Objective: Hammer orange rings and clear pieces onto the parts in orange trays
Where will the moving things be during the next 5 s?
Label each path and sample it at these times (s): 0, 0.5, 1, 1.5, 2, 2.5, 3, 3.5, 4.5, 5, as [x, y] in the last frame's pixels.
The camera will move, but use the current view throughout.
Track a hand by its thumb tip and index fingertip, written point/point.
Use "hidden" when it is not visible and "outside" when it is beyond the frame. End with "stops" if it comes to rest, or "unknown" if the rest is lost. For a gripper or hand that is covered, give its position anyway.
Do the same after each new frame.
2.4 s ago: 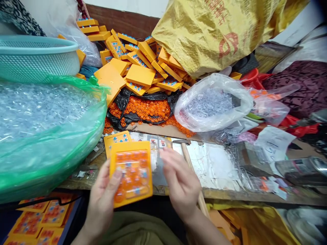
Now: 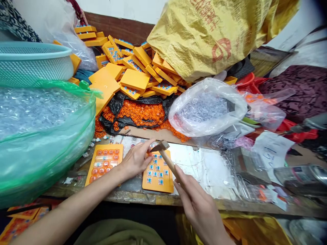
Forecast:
wooden-handled hammer: [180, 180] [190, 185] [189, 187] [186, 187] [185, 184] [184, 188] [192, 190] [196, 191] [189, 188] [192, 195]
left hand: [151, 156]/[155, 140] [131, 131]/[134, 131] [150, 149]/[157, 140] [153, 157]/[160, 142] [154, 157]/[160, 141] [150, 145]/[153, 138] [150, 128]/[149, 125] [160, 152]/[163, 142] [160, 158]/[164, 141] [140, 130]/[142, 130]
right hand: [179, 186]/[173, 166] [182, 184]/[184, 166] [183, 189]/[182, 170] [182, 189]/[180, 169] [180, 188]/[178, 168] [180, 191]/[177, 171] [185, 190]/[187, 173] [189, 190]/[189, 173] [185, 191]/[182, 171] [176, 179]/[184, 161]

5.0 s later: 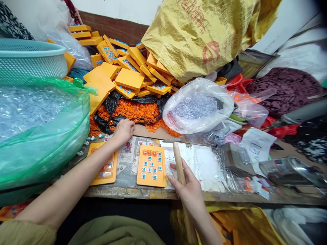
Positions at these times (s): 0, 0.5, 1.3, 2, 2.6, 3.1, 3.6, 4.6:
wooden-handled hammer: [183, 187] [184, 182] [186, 185] [183, 185] [187, 192] [188, 192] [195, 192] [186, 194]
left hand: [135, 128]/[138, 129] [143, 137]/[146, 135] [156, 155]/[161, 140] [152, 135]/[154, 137] [158, 160]/[163, 149] [158, 152]/[161, 143] [158, 142]/[161, 137] [151, 149]/[151, 142]
right hand: [170, 173]/[178, 158] [173, 172]/[180, 158] [183, 186]/[179, 168] [177, 185]/[179, 170] [182, 195]/[181, 177] [183, 193]/[183, 176] [186, 192]/[193, 178] [180, 198]/[180, 181]

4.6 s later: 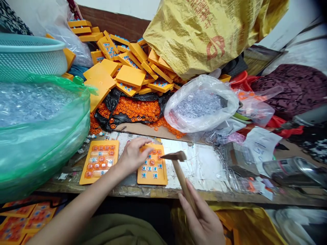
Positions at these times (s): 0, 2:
left hand: [152, 147]/[152, 141] [157, 130]/[156, 127]
right hand: [181, 197]/[181, 180] [184, 198]/[187, 184]

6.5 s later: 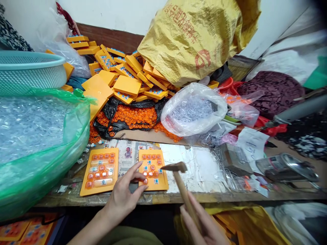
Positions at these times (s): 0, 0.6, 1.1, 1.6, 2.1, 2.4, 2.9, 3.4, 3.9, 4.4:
orange tray with blue parts: [153, 170] [153, 170] [153, 170] [153, 170] [153, 170] [153, 170] [151, 167] [161, 176] [162, 183] [159, 187]
wooden-handled hammer: [188, 204] [205, 191] [201, 188] [193, 202] [187, 203] [198, 200] [206, 200] stops
left hand: [143, 183]/[141, 163] [152, 176]/[156, 172] [153, 174]/[158, 172] [154, 173]/[158, 172] [152, 174]/[158, 172] [152, 178]/[154, 161] [148, 173]/[139, 159] [153, 177]/[150, 163] [151, 180]/[149, 165] [156, 181]/[151, 166]
right hand: [182, 209]/[183, 194] [173, 180]/[166, 173] [191, 178]/[193, 168] [192, 214]/[188, 191] [193, 217]/[182, 194] [190, 199]/[189, 180] [160, 183]/[161, 168] [201, 152]/[194, 147] [175, 174]/[170, 167] [165, 182]/[168, 177]

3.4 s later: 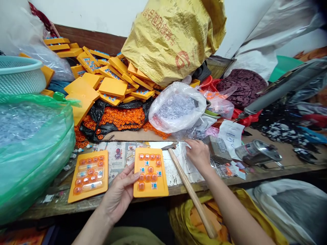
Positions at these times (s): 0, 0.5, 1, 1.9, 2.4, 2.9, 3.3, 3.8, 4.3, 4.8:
orange tray with blue parts: [150, 172] [152, 179] [147, 182] [144, 187] [142, 188] [142, 187] [141, 185] [143, 186] [140, 183] [136, 178]
left hand: [142, 174]/[140, 161] [140, 177]/[138, 164] [143, 177]/[139, 164] [136, 173]/[138, 169] [134, 177]/[136, 171] [134, 179]/[136, 171] [134, 179]/[135, 170] [134, 179]/[135, 170] [136, 189]/[134, 166] [147, 198]/[128, 165]
right hand: [187, 146]/[182, 142] [160, 168]/[157, 162] [153, 177]/[155, 172] [194, 146]/[191, 142] [202, 142]/[201, 141] [185, 153]/[184, 148] [219, 132]/[220, 129] [199, 151]/[196, 147] [161, 189]/[151, 178] [150, 194]/[147, 197]

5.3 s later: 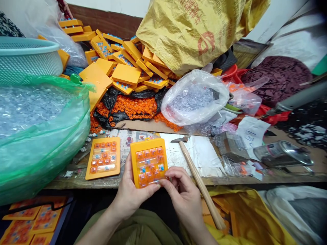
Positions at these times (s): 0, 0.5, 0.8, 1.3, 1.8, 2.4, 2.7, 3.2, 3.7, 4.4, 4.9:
orange tray with blue parts: [149, 165] [146, 158] [146, 158] [149, 159] [149, 162] [149, 164] [147, 163] [147, 153] [148, 166] [145, 162] [147, 164]
left hand: [161, 185]/[133, 150] [155, 169]/[137, 147] [154, 168]/[137, 147] [155, 172]/[141, 148] [138, 151]/[139, 146] [139, 158]/[138, 148] [138, 155]/[137, 147] [135, 158]/[133, 149] [134, 151]/[140, 145] [137, 157]/[140, 148] [138, 160]/[139, 150]
right hand: [163, 178]/[167, 176] [165, 143]/[165, 139] [181, 100]/[184, 98] [181, 103]/[181, 101] [165, 154]/[162, 150] [157, 163]/[162, 156] [157, 159]/[164, 149] [32, 131]/[26, 130] [85, 114]/[69, 105] [146, 164]/[140, 166] [141, 163]/[159, 141]

